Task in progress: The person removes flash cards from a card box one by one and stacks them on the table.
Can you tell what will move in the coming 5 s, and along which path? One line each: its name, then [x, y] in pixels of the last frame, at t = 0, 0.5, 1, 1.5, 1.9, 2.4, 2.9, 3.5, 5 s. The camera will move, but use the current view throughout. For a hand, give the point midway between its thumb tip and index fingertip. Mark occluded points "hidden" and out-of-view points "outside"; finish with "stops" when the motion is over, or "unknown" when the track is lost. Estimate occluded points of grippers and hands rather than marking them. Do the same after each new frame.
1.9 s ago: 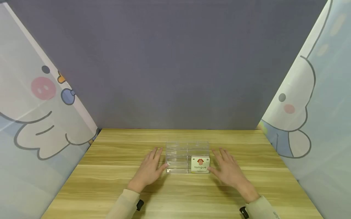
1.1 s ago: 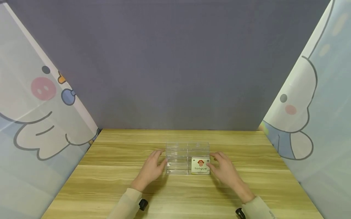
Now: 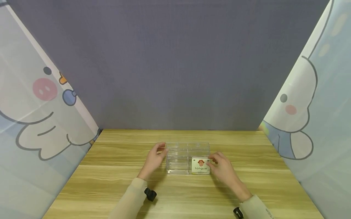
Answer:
right hand: [208, 165] [208, 164] [207, 164] [207, 164] [207, 163] [207, 161] [208, 159] [208, 157] [211, 156]

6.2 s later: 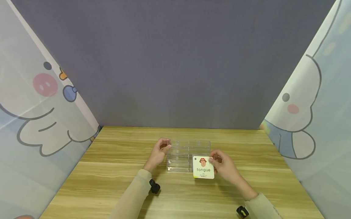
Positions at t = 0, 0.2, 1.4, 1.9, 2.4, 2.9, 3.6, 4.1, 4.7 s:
white "tongue" flash card: [203, 167] [203, 169] [204, 180] [203, 184] [203, 184] [202, 188] stops
right hand: [210, 163] [210, 164] [209, 175] [208, 178] [208, 181] [207, 184] [208, 183] [208, 180] [209, 173]

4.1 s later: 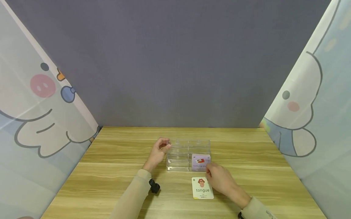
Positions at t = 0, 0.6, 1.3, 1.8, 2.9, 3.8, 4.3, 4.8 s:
right hand: [208, 179] [209, 172] [208, 163] [208, 160] stops

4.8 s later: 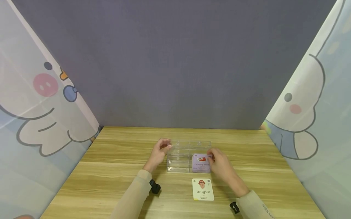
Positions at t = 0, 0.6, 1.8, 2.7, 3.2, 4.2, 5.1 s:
purple "running shoes" flash card: [202, 162] [203, 160] [204, 162] [203, 165] [203, 169] [204, 174] [205, 182]
right hand: [209, 160] [209, 158] [210, 159] [210, 162] [210, 166] [211, 170] [211, 178]

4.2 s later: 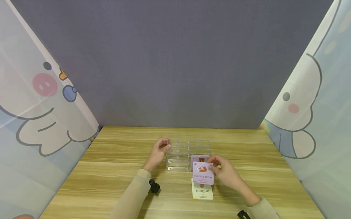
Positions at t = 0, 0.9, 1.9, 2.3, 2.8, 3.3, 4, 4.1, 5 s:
purple "running shoes" flash card: [203, 173] [204, 181] [202, 186] stops
right hand: [210, 170] [210, 177] [208, 182] [207, 183] [208, 183] [207, 183] [207, 185] [208, 184] [207, 176]

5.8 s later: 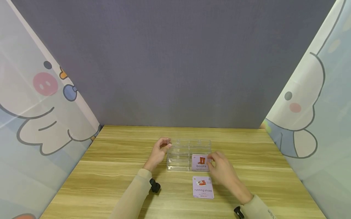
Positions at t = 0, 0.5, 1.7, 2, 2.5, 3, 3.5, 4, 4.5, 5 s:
right hand: [208, 164] [209, 161] [207, 161] [207, 162] [207, 161] [208, 161] [208, 160] [209, 159] [209, 156] [210, 156]

